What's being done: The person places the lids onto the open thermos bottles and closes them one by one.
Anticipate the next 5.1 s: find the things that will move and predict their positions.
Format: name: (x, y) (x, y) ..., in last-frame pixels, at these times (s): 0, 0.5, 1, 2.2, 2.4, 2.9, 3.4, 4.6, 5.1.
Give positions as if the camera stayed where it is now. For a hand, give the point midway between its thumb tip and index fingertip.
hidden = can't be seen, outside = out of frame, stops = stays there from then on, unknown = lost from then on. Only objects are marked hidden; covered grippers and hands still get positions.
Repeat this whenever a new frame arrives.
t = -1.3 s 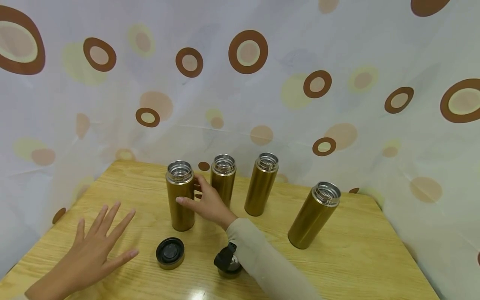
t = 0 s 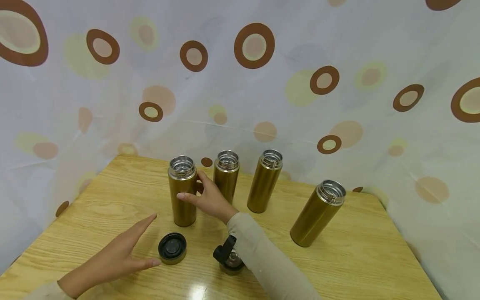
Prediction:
gold thermos lid with black inside and steel top: (173, 248) (173, 248) (172, 248) (153, 221) (144, 209) (142, 188) (146, 171) (175, 153) (180, 159)
left hand: (168, 232) (182, 243) (183, 240) (164, 219) (155, 208) (153, 185) (154, 171) (188, 151) (197, 156)

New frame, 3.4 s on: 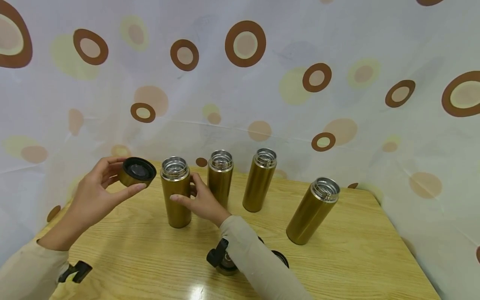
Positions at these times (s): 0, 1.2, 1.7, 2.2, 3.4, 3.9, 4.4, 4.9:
gold thermos lid with black inside and steel top: (137, 172) (166, 154) (172, 160) (174, 163) stops
left hand: (145, 173) (180, 151) (190, 157) (194, 159) (189, 162) stops

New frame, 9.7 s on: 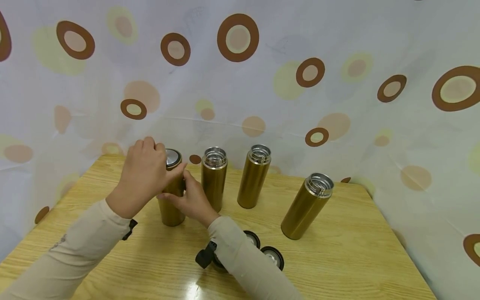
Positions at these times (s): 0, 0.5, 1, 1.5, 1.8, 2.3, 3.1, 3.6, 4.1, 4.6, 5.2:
left hand: (178, 164) (183, 161) (183, 160) (182, 163) (181, 164) (185, 161) (187, 157) (180, 165) (183, 162) stops

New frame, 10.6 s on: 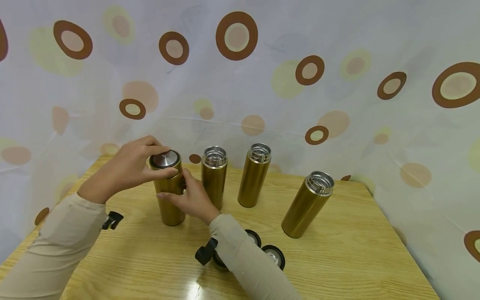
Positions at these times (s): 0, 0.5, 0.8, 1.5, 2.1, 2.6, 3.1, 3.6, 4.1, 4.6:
left hand: (182, 162) (181, 161) (183, 161) (182, 161) (182, 161) (187, 155) (221, 225) (234, 247) (234, 252) (233, 252)
right hand: (174, 179) (175, 178) (184, 187) (225, 169) (221, 166) stops

